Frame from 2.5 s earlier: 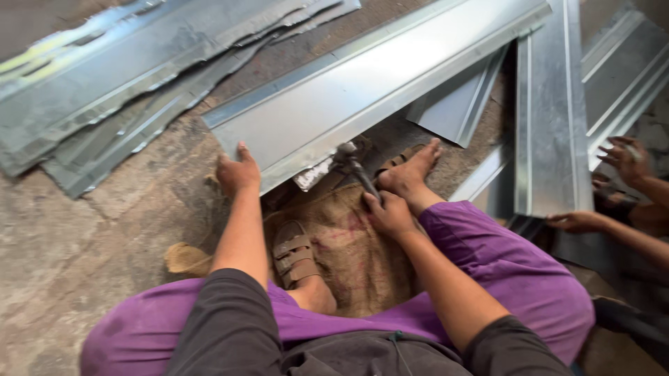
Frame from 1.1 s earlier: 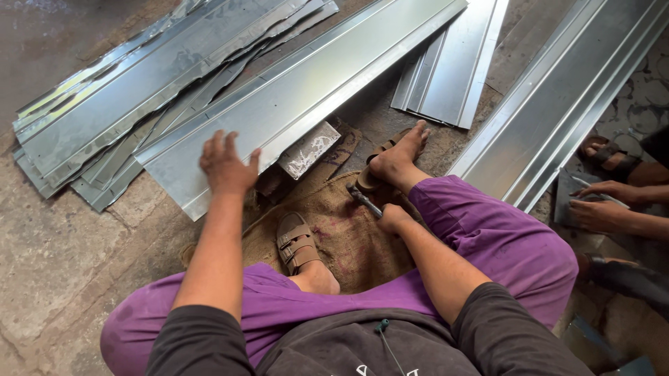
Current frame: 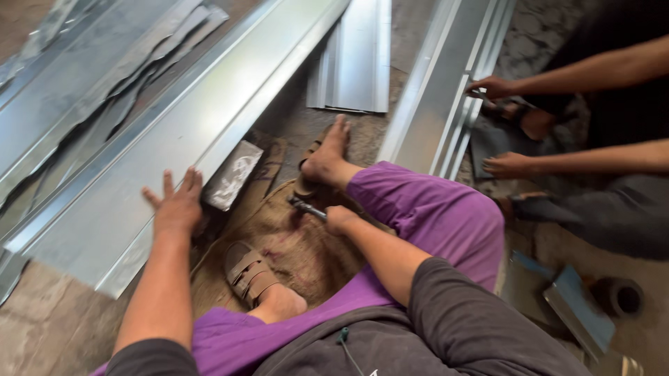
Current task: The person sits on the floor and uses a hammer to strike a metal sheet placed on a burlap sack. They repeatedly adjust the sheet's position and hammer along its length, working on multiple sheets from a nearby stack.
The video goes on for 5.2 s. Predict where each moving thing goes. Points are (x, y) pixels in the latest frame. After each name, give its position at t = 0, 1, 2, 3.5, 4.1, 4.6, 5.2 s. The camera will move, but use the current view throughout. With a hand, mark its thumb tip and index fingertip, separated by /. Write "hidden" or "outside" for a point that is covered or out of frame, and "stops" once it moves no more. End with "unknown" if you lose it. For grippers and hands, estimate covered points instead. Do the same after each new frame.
long galvanized metal sheet: (201, 120) (215, 112) (217, 113) (216, 111) (213, 110) (215, 107) (220, 106)
ball-peen hammer: (310, 210) (315, 205) (260, 149) (426, 112) (368, 131) (333, 107) (262, 178)
left hand: (180, 210)/(199, 172) (211, 215)/(199, 180) (212, 213)/(190, 179) stops
right hand: (328, 224)/(328, 220) (329, 219)/(334, 208) (280, 159)/(278, 148) (312, 132)/(313, 129) (304, 154)/(308, 147) (308, 152)/(309, 151) (284, 189)/(284, 179)

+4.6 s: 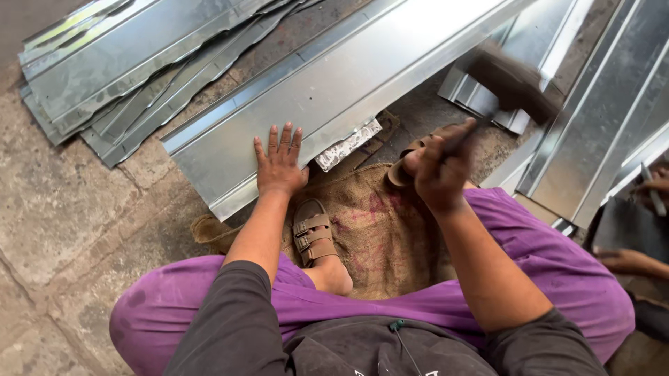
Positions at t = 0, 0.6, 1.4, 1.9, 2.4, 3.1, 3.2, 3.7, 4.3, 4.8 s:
long galvanized metal sheet: (353, 69) (359, 69) (364, 68) (364, 73) (364, 76) (360, 67) (360, 69) (358, 77) (347, 90) (339, 103)
ball-peen hammer: (486, 113) (371, 154) (408, 125) (397, 151) (554, 240) (367, 158) (381, 146) (387, 146) (366, 145) (392, 136)
left hand: (309, 169)/(298, 128) (309, 170)/(299, 130) (308, 170)/(298, 131) (309, 172)/(298, 133) (307, 167)/(300, 130) (306, 165)/(296, 128) (306, 166)/(297, 129) (281, 178)/(282, 143) (287, 184)/(286, 139) (269, 175)/(298, 148)
right hand: (434, 149)/(436, 148) (387, 173)/(391, 163) (405, 166)/(411, 159) (392, 175)/(395, 165) (437, 182)/(439, 185) (387, 177)/(391, 168) (388, 182)/(393, 172) (397, 182)/(404, 168) (378, 182)/(387, 166) (399, 174)/(406, 160)

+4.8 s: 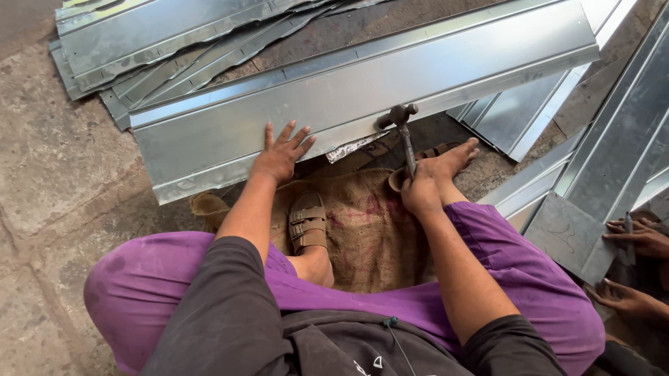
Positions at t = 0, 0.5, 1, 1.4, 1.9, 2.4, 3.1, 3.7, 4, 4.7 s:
long galvanized metal sheet: (361, 99) (338, 96) (332, 98) (326, 106) (331, 105) (332, 102) (333, 98) (330, 104) (331, 96) (337, 99)
ball-peen hammer: (406, 140) (384, 136) (392, 137) (399, 129) (583, 233) (618, 192) (600, 237) (614, 230) (393, 136) (414, 121)
left hand: (281, 158)/(314, 136) (268, 171)/(295, 142) (296, 161)/(317, 129) (303, 146)/(325, 123) (305, 148)/(330, 122) (308, 146)/(325, 120) stops
right hand: (406, 178)/(414, 166) (394, 173)/(401, 164) (398, 172)/(405, 168) (408, 168)/(409, 164) (423, 164)/(430, 150) (481, 153)/(487, 151) (455, 156)/(467, 145) (477, 154)/(478, 150) (402, 171)/(409, 163) (418, 165)/(422, 157)

